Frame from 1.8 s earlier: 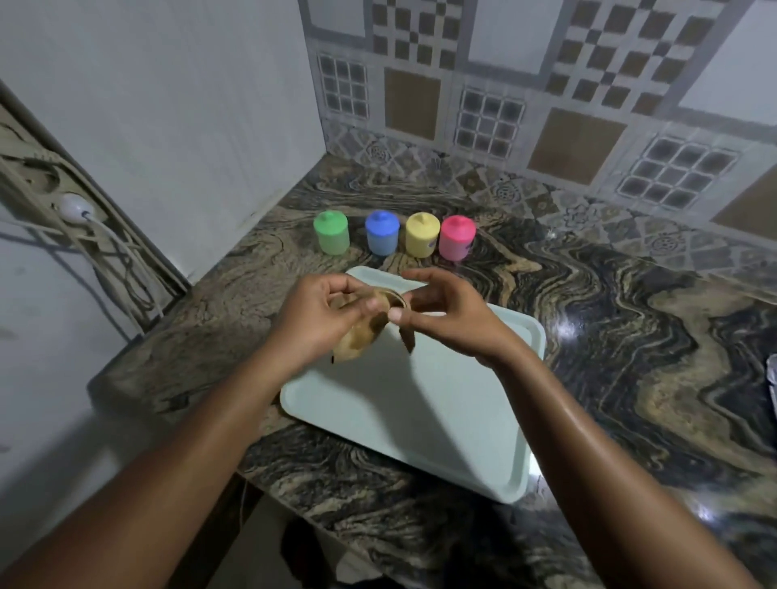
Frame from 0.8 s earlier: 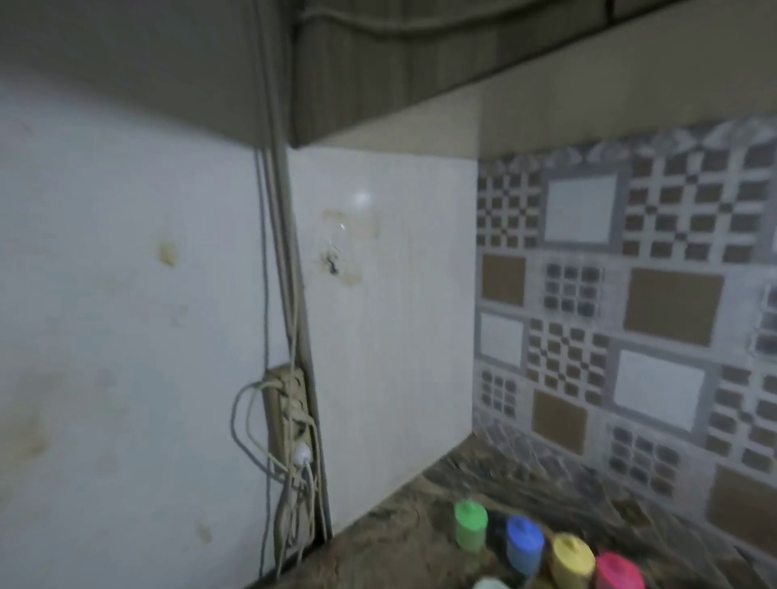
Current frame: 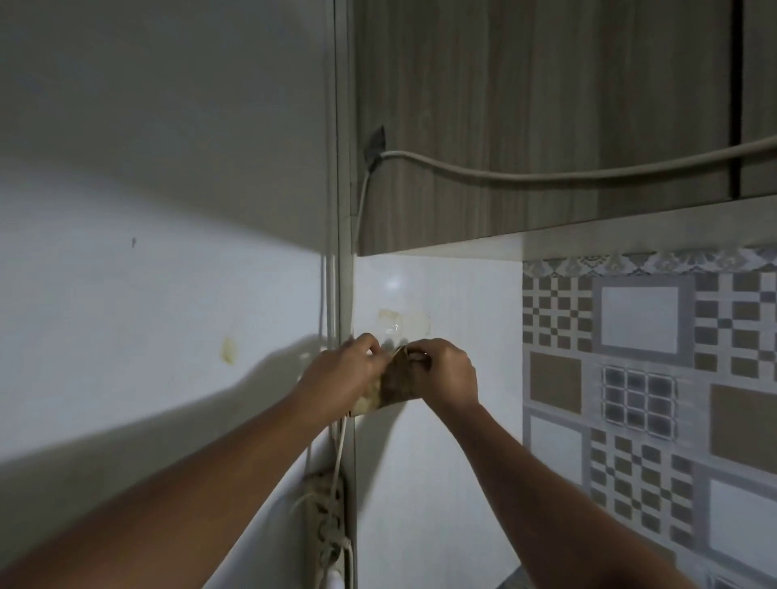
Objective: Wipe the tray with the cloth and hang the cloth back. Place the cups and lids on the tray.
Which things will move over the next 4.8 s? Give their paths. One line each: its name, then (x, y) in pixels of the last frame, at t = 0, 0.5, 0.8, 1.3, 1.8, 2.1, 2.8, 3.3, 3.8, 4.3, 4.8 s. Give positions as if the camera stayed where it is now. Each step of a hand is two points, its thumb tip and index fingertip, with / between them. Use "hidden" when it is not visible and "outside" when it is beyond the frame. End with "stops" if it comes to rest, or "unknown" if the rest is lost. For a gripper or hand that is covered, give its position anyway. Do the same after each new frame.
brown cloth: (391, 380) (384, 390) (388, 398) (380, 383) stops
left hand: (360, 389)/(387, 357) (356, 406)/(362, 392) (369, 418)/(372, 404) (431, 438)/(427, 385) (552, 585)/(536, 516) outside outside outside outside outside outside
right hand: (419, 362)/(403, 351) (408, 378)/(397, 371) (404, 402)/(389, 391) (434, 448)/(446, 393) outside/(590, 527) outside outside outside outside outside outside

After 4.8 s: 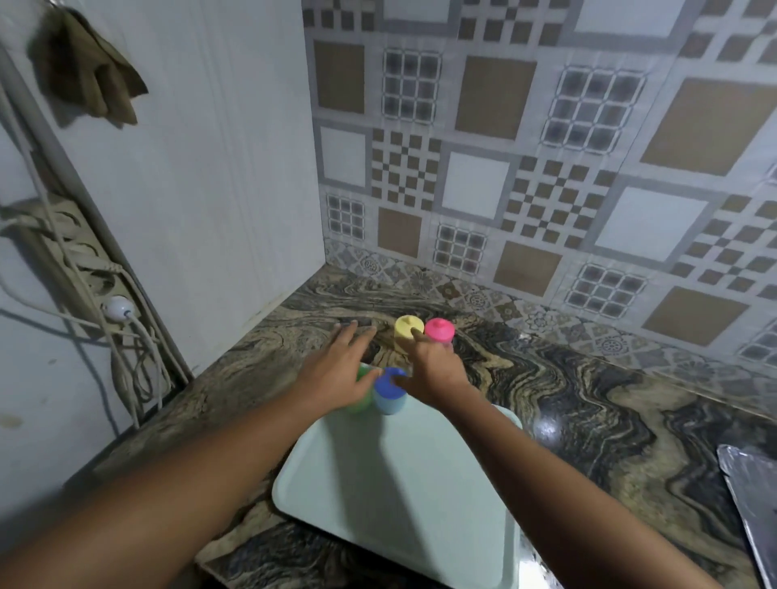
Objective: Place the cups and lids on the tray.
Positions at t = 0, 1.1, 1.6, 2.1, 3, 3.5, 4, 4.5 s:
pale green tray: (403, 486) (403, 486) (403, 486) (403, 486) (403, 486) (402, 472) (404, 471) (425, 383)
yellow lidded cup: (408, 332) (414, 332) (438, 321) (442, 396) (434, 412) stops
pink lidded cup: (439, 333) (433, 332) (465, 319) (471, 394) (471, 416) stops
left hand: (380, 368)/(372, 324) (413, 344)/(419, 315) (443, 334)/(448, 301) (451, 410)/(453, 372) (440, 392)/(433, 344) (318, 439)/(312, 412) (299, 448)/(318, 418) (337, 357)/(349, 333)
right hand: (393, 378)/(395, 340) (436, 341)/(433, 328) (460, 334)/(464, 300) (464, 411)/(468, 373) (486, 428)/(504, 376) (499, 510)/(512, 470) (508, 498)/(512, 481) (525, 415)/(524, 395)

